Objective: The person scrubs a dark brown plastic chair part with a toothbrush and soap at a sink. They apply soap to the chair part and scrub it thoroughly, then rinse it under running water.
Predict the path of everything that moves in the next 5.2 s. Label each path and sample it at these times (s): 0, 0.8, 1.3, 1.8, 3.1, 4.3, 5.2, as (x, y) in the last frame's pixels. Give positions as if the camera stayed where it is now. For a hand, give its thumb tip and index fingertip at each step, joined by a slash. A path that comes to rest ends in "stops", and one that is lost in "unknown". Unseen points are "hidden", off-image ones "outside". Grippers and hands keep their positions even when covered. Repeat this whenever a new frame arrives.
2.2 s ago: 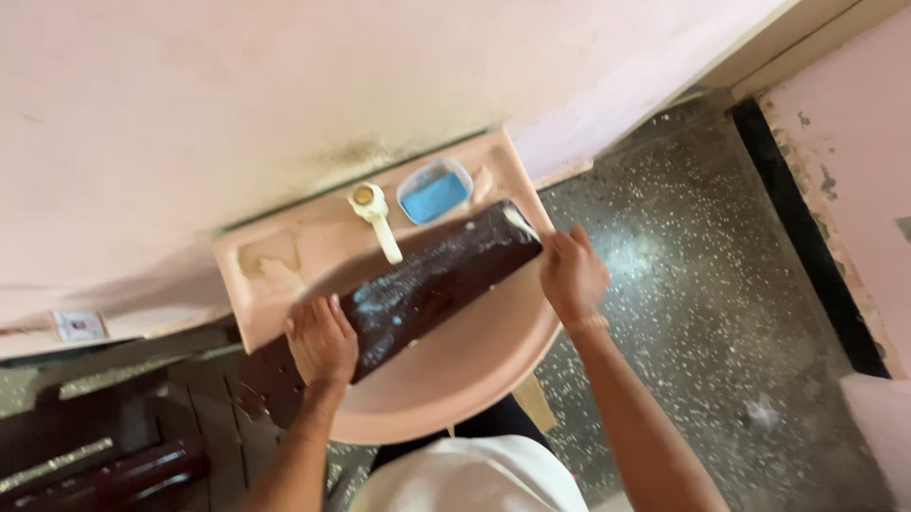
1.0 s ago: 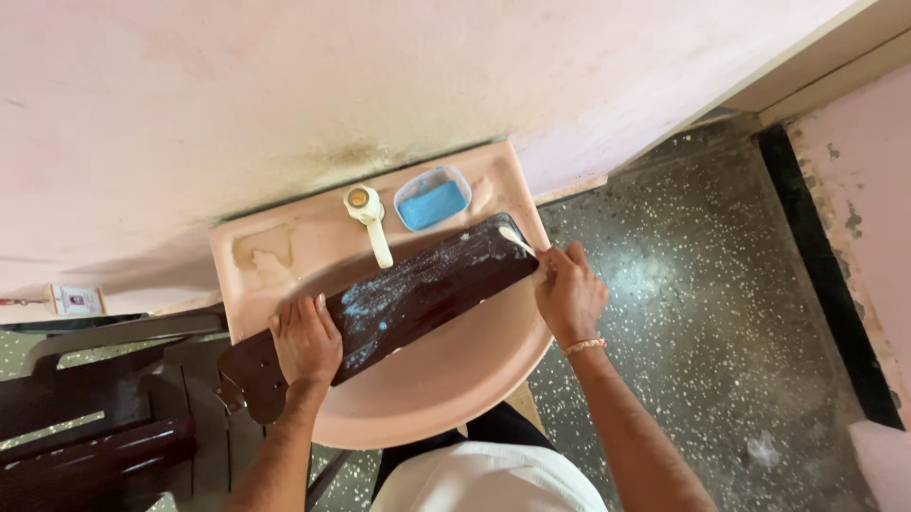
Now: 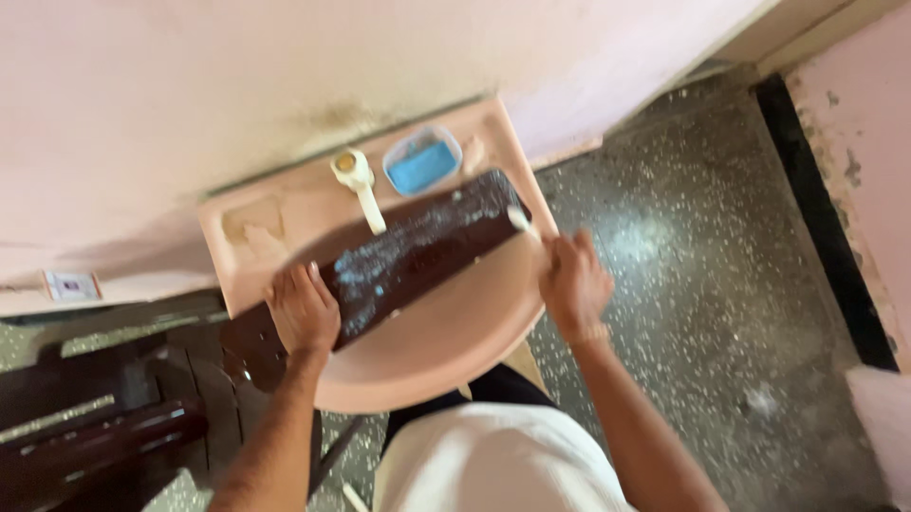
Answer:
white toothbrush: (537, 236) (533, 223) (532, 232) (521, 250) (506, 241) (506, 215) (419, 311)
right hand: (551, 243)/(544, 234) (557, 251)/(549, 243) (548, 230)/(547, 233) (543, 268)/(533, 262) (520, 265)/(510, 258) (514, 247)/(511, 235) (469, 316)/(451, 300)

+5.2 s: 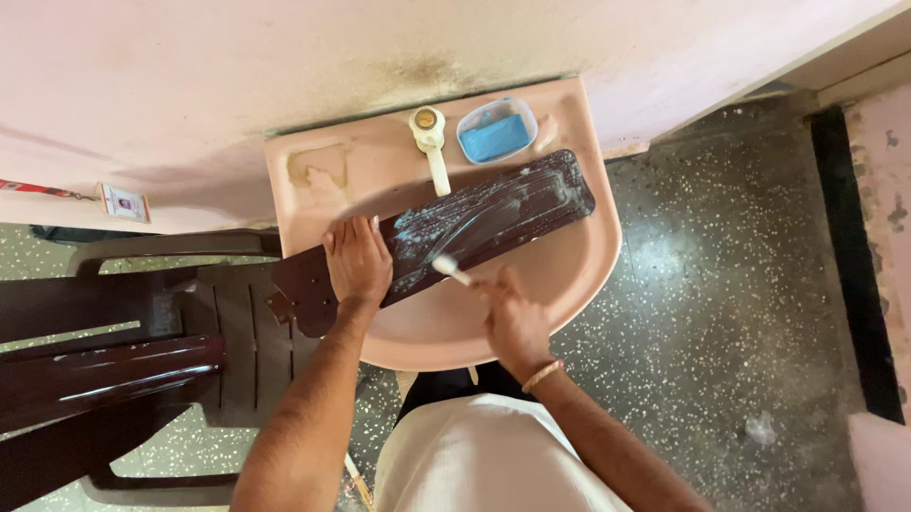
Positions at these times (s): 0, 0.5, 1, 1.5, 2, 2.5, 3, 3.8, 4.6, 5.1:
white toothbrush: (467, 280) (488, 270) (528, 257) (546, 257) (525, 254) (522, 266) (487, 272) (536, 237) (595, 207) (591, 162)
right hand: (517, 293)/(501, 274) (520, 297)/(512, 287) (552, 278)/(548, 267) (572, 276)/(570, 262) (556, 273)/(550, 259) (551, 286)/(543, 273) (522, 289)/(512, 271) (554, 257)/(552, 248) (620, 229)/(610, 221) (614, 174)/(606, 170)

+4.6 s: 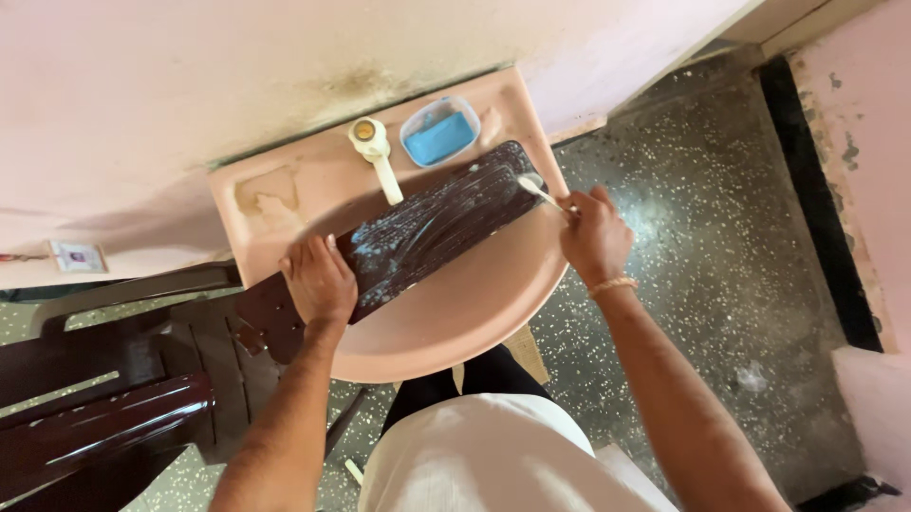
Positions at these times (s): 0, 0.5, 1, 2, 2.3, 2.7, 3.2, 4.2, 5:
white toothbrush: (549, 199) (540, 156) (544, 165) (545, 166) (555, 203) (555, 213) (564, 210) (551, 210) (498, 214)
right hand: (576, 218)/(566, 211) (563, 165)/(555, 162) (574, 176)/(560, 171) (567, 173)/(565, 178) (576, 212)/(570, 208) (576, 223)/(565, 217) (580, 217)/(575, 212) (569, 218)/(563, 212) (525, 218)/(516, 216)

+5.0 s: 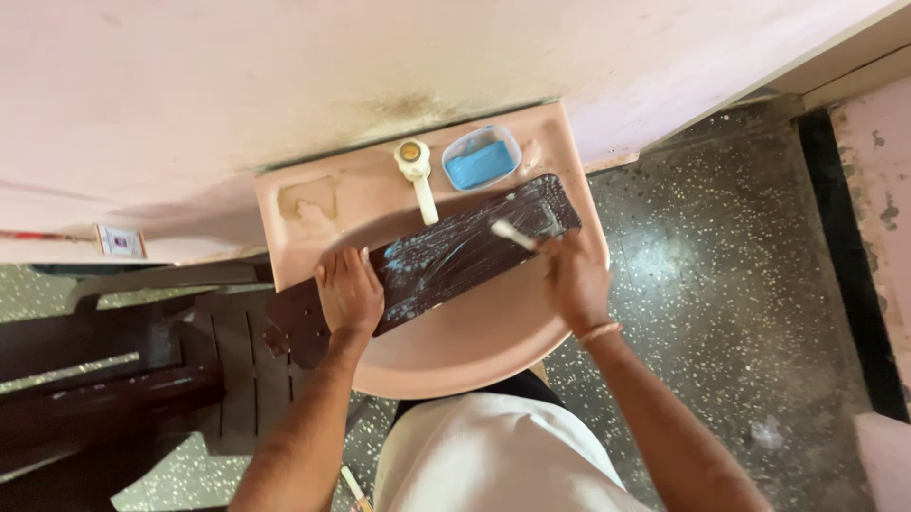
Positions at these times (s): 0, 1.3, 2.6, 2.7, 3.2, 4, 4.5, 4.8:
long dark brown blade-shaped panel: (426, 266) (430, 268) (459, 254) stops
white toothbrush: (527, 243) (448, 299) (494, 303) (464, 319) (508, 283) (477, 306) (425, 307) (422, 299)
right hand: (553, 250)/(544, 247) (471, 316)/(463, 311) (513, 326)/(504, 320) (494, 340)/(486, 329) (532, 305)/(524, 297) (504, 331)/(493, 323) (468, 327)/(454, 309) (473, 308)/(453, 294)

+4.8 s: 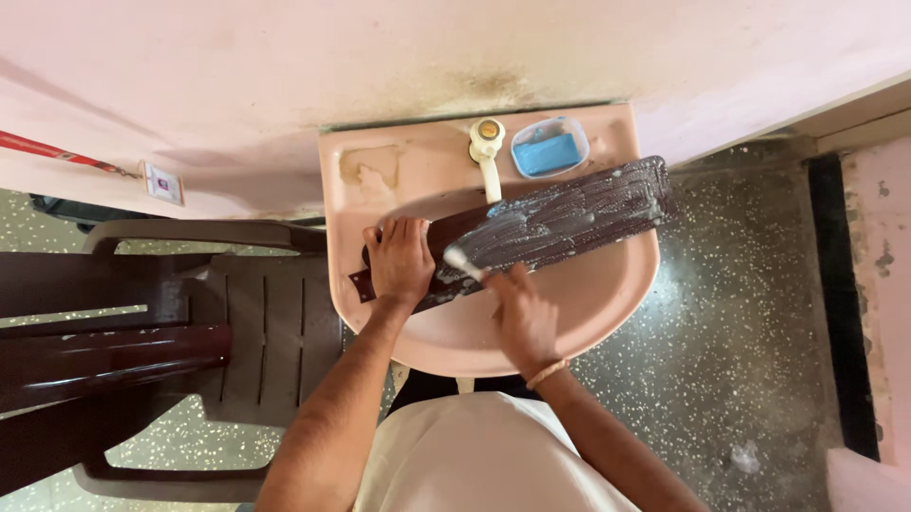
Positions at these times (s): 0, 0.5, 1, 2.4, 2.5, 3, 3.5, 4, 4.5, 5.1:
long dark brown blade-shaped panel: (514, 233) (514, 233) (513, 232) (518, 244) (518, 247) (519, 247) (519, 246) (510, 251) (503, 252) (502, 247)
white toothbrush: (475, 273) (496, 262) (528, 236) (482, 261) (507, 245) (518, 242) (479, 252) (449, 273) (454, 258) (444, 254)
left hand: (426, 224)/(424, 224) (423, 224)/(421, 225) (420, 229)/(418, 227) (428, 231)/(425, 230) (427, 230)/(425, 231) (426, 231)/(423, 235) (423, 235)/(424, 229) (388, 236)/(387, 238) stops
right hand: (526, 286)/(508, 270) (526, 272)/(511, 262) (539, 258)/(528, 251) (522, 272)/(507, 261) (523, 267)/(512, 262) (528, 260)/(520, 260) (497, 261)/(495, 266) (481, 271)/(475, 275) (472, 258)/(475, 269) (468, 255)/(466, 261)

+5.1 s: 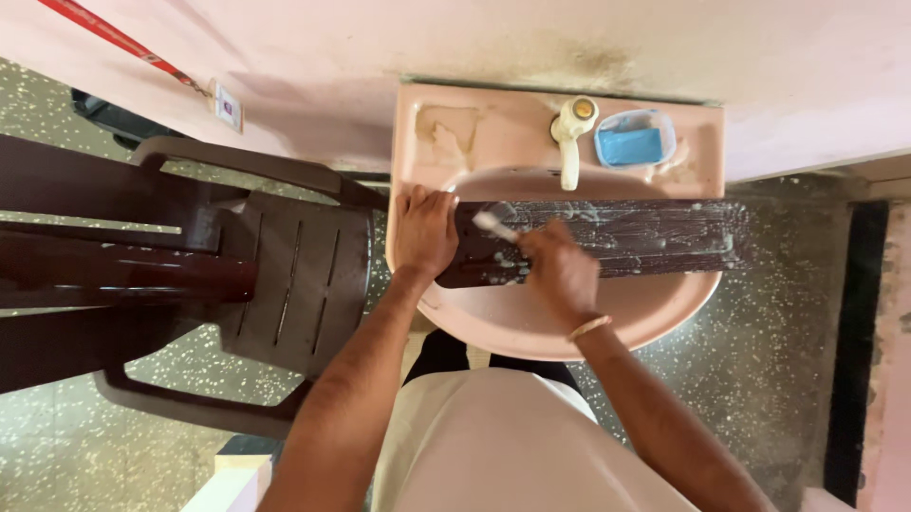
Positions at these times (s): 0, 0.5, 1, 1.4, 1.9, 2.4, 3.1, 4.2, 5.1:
white toothbrush: (510, 235) (508, 230) (522, 230) (521, 252) (499, 243) (493, 246) (501, 265) (505, 279) (512, 265)
left hand: (455, 207)/(454, 207) (456, 212)/(454, 212) (455, 208)/(453, 209) (456, 205)/(454, 206) (447, 206)/(452, 204) stops
right hand: (534, 240)/(530, 246) (539, 237)/(528, 244) (537, 240)/(530, 247) (538, 247)/(543, 252) (521, 244)/(519, 248) (511, 254)/(517, 262) (526, 257)/(522, 268) (530, 275)/(527, 270) (546, 263)/(543, 263)

